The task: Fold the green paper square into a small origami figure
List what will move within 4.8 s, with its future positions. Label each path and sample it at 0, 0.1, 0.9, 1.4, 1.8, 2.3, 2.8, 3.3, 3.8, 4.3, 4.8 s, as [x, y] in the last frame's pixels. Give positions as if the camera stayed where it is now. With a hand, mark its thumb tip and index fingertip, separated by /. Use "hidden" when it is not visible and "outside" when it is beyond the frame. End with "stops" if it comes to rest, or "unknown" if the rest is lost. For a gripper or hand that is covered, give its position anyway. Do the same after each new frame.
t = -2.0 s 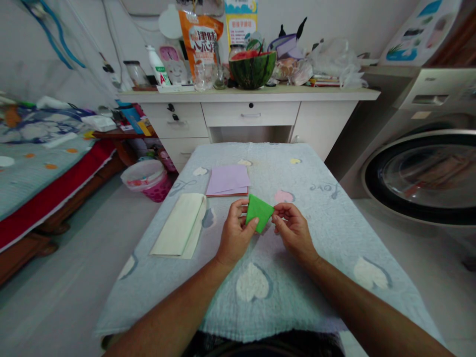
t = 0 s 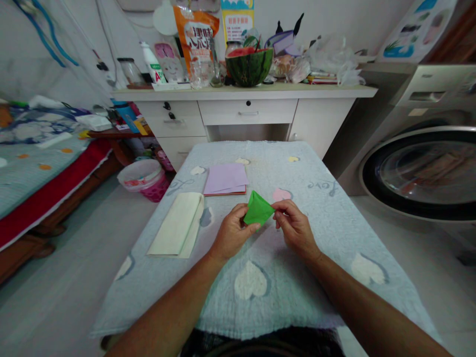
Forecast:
left hand: [261, 224]/[261, 212] [262, 227]/[262, 212] [260, 229]/[262, 224] [260, 228]/[263, 222] [260, 228]/[263, 223] [261, 230]/[264, 228] [260, 230]/[258, 220] [259, 228]/[255, 210] [258, 225]/[258, 223] [259, 223]/[255, 222] [262, 228]/[261, 228]
right hand: [278, 214]/[272, 209] [277, 213]/[271, 208] [274, 217]/[269, 212] [274, 218]/[269, 213] [273, 217]/[271, 212] [271, 218]/[269, 219] [269, 224]/[260, 222] [268, 231]/[262, 221] [268, 227]/[265, 216] [266, 225]/[264, 220] [272, 219]/[268, 219]

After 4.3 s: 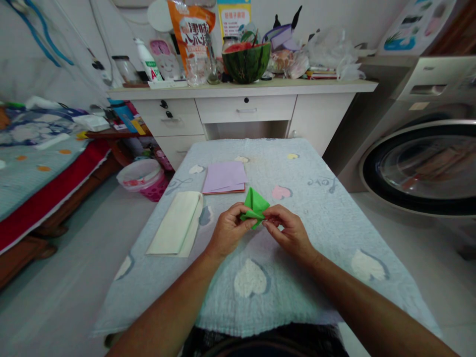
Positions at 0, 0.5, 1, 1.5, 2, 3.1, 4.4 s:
green folded origami paper: [255, 206] [258, 211] [261, 216] [262, 222] [264, 223] [267, 232] [267, 234]
left hand: [258, 221]/[254, 220] [261, 226]/[260, 226] [267, 231]/[264, 231] [267, 235]/[262, 234] [266, 235]/[263, 230] [270, 229]/[264, 231] [271, 235]/[267, 235]
right hand: [265, 223]/[263, 218] [270, 216]/[267, 217] [267, 218]/[269, 222] [267, 217]/[271, 220] [270, 216]/[271, 205] [268, 214]/[268, 220] [261, 223]/[269, 226]

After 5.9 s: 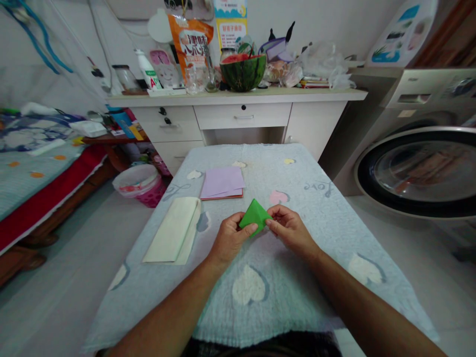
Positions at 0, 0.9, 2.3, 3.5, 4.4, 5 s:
left hand: [258, 225]/[255, 220] [259, 224]/[255, 215] [251, 227]/[246, 212] [251, 223]/[253, 217] [253, 227]/[255, 224] [256, 224]/[252, 221]
right hand: [265, 221]/[268, 219] [271, 220]/[265, 211] [269, 222]/[266, 224] [273, 219]/[268, 216] [270, 224]/[259, 215] [269, 228]/[255, 218]

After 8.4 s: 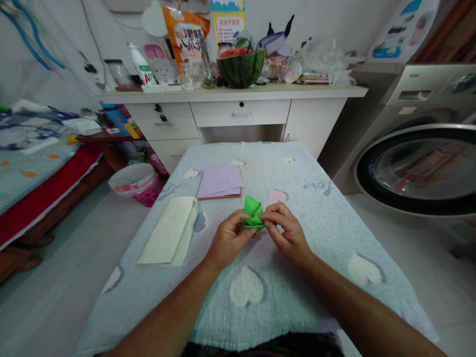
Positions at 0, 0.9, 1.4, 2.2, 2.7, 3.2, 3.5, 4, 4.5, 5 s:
green folded origami paper: [252, 213] [251, 214] [251, 216] [260, 226] [261, 228] [262, 231] [262, 234] [263, 236] [266, 235] [268, 234]
left hand: [257, 228]/[256, 225] [256, 228]/[255, 226] [256, 232]/[256, 227] [262, 243]/[266, 235] [264, 241]/[265, 241] [263, 242]/[262, 242] [264, 245]/[265, 244] [265, 246]/[265, 246] [267, 248]/[268, 249] [266, 246]/[273, 240]
right hand: [267, 223]/[258, 219] [267, 229]/[259, 222] [267, 232]/[258, 231] [264, 221]/[265, 226] [265, 221]/[264, 222] [265, 218]/[261, 220] [266, 217]/[260, 224] [264, 219]/[263, 227] [265, 217]/[266, 226] [267, 216]/[271, 225]

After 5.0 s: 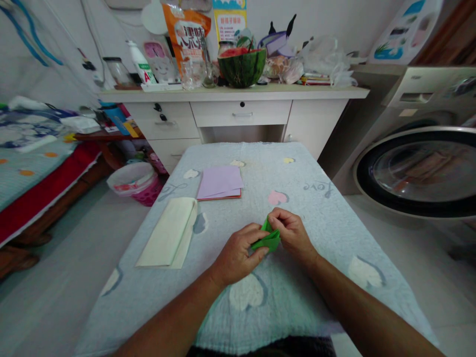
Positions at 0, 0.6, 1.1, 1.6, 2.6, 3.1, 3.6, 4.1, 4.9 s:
right hand: [268, 219]/[271, 228] [268, 224]/[269, 227] [268, 225]/[272, 230] [268, 223]/[271, 229] [270, 225]/[274, 229] [270, 228]/[270, 232] stops

